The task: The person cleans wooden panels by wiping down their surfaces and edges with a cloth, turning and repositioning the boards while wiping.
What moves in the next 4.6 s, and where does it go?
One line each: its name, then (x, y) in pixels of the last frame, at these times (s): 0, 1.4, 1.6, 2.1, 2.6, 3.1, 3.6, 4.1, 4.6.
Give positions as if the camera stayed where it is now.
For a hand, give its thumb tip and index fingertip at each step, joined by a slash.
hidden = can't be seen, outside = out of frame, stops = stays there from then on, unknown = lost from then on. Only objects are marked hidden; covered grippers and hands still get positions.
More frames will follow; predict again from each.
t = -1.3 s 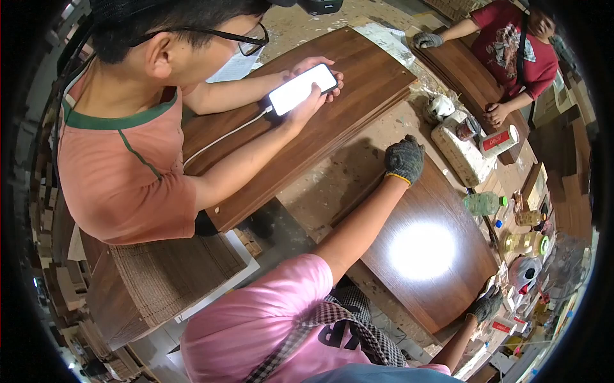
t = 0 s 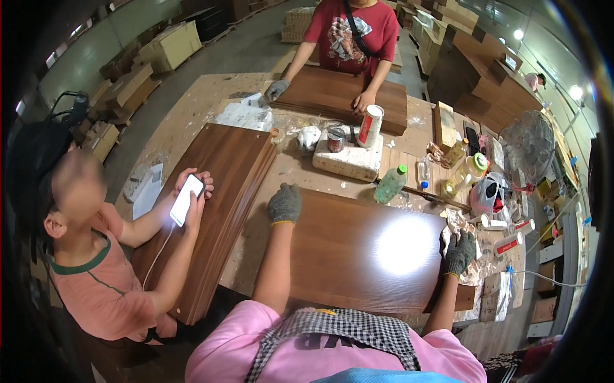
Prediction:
stained white cloth: (459, 244) (459, 240) (460, 240) (461, 239) (469, 235) stops
left hand: (295, 185)/(286, 189) (293, 183)/(283, 175) (286, 181)/(280, 175) (284, 183)/(281, 180) (281, 185)/(278, 183) (287, 184)/(284, 182) (289, 184)/(285, 182) (290, 183)/(286, 182) (294, 183)/(290, 184)
right hand: (456, 235)/(464, 231) (456, 237)/(462, 235) (457, 233)/(464, 237) (462, 233)/(468, 235) (482, 216)/(495, 208) (408, 251)/(421, 216) (443, 217)/(485, 187) (435, 237)/(449, 203) (468, 223)/(476, 214)

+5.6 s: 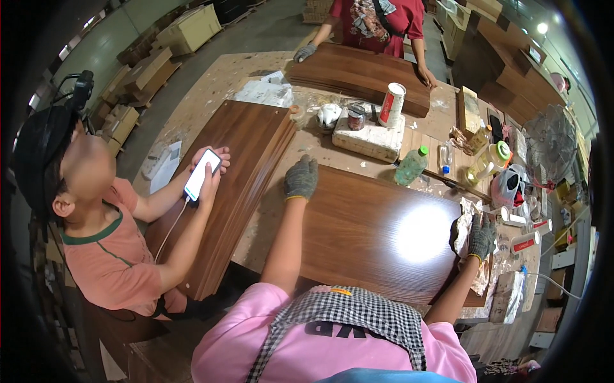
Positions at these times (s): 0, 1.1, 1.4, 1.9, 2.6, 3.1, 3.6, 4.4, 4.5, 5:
stained white cloth: (470, 237) (461, 231) (459, 227) (463, 224) (472, 222) (471, 218) (466, 217) (461, 226) stops
right hand: (476, 218)/(486, 216) (479, 216)/(488, 214) (479, 214)/(488, 213) (474, 220)/(483, 217) (479, 230)/(486, 222) (477, 223)/(486, 221) (478, 223)/(485, 222) (483, 216)/(488, 216) stops

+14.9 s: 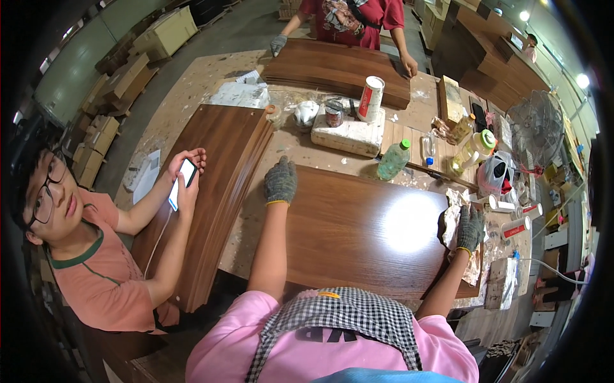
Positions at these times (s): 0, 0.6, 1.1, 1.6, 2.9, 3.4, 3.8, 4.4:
stained white cloth: (458, 225) (457, 223) (457, 224) (457, 224) (457, 224) (458, 224) (473, 223) (466, 226)
left hand: (291, 162)/(284, 159) (289, 163)/(282, 159) (291, 163)/(283, 162) (290, 163)/(283, 158) (290, 163)/(283, 159) (290, 164)/(283, 162) (291, 162)/(282, 155) (286, 183)/(277, 178)
right hand: (464, 209)/(473, 208) (464, 208)/(473, 208) (464, 210)/(473, 209) (465, 209)/(473, 209) (464, 209)/(473, 207) (466, 210)/(476, 210) (486, 212)/(487, 218) (475, 209)/(484, 220)

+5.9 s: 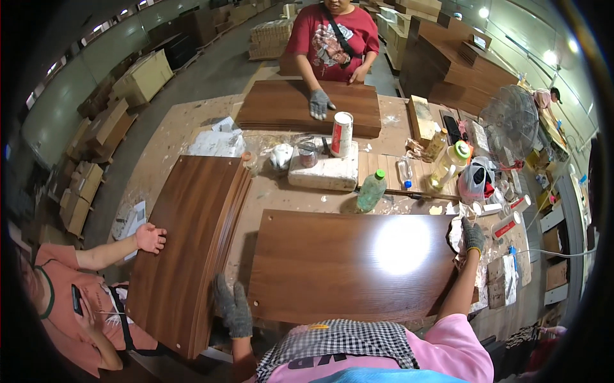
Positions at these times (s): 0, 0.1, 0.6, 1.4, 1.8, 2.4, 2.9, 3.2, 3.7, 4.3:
stained white cloth: (458, 236) (459, 235) (451, 232) (357, 220) (297, 231) (296, 219) (300, 219) (302, 217) (297, 217) (296, 217)
left hand: (241, 284)/(223, 274) (242, 300)/(228, 293) (243, 301)/(242, 295) (257, 309)/(251, 304) (255, 308)/(264, 307) (247, 313)/(262, 301) (247, 311)/(268, 304) (249, 314)/(266, 308) (246, 309)/(268, 300) (247, 307)/(267, 303)
right hand: (464, 218)/(473, 227) (465, 219)/(475, 226) (461, 219)/(469, 216) (352, 196)/(346, 186) (283, 234)/(288, 214) (277, 214)/(286, 211) (282, 213)/(290, 213) (282, 209)/(291, 217) (276, 210)/(285, 219) (275, 210)/(282, 220)

